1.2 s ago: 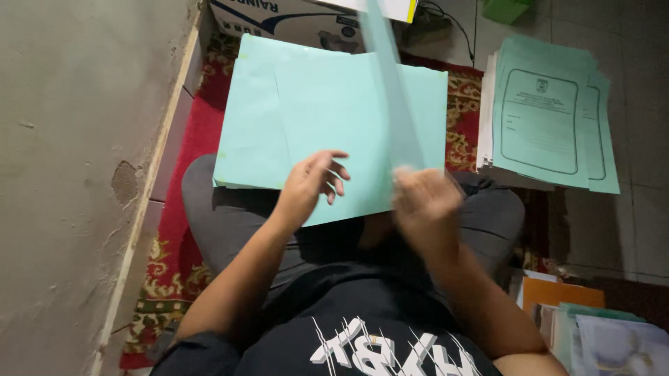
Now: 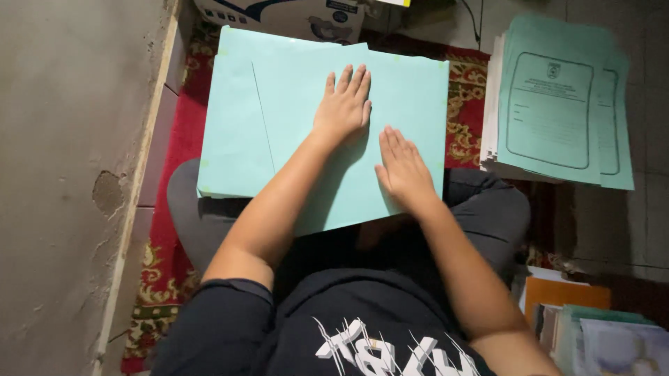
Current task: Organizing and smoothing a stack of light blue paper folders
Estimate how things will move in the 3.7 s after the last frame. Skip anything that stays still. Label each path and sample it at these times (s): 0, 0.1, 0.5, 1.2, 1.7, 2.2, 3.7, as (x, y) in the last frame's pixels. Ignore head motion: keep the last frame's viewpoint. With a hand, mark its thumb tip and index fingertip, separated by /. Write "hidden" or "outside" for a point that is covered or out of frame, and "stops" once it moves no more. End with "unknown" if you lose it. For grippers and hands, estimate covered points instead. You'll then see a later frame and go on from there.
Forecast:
light blue paper folder: (329, 141) (332, 142) (333, 140) (330, 139) (331, 134) (334, 129) (356, 134)
left hand: (370, 103)/(368, 72) (370, 104)/(367, 74) (365, 101)/(362, 72) (278, 86)/(258, 55) (307, 150)/(280, 121) (331, 90)/(321, 59) (364, 196)/(380, 192)
right hand: (378, 166)/(382, 134) (373, 134)/(375, 102) (365, 77)/(362, 48) (386, 175)/(389, 142) (383, 166)/(387, 134) (340, 90)/(344, 59) (389, 206)/(384, 187)

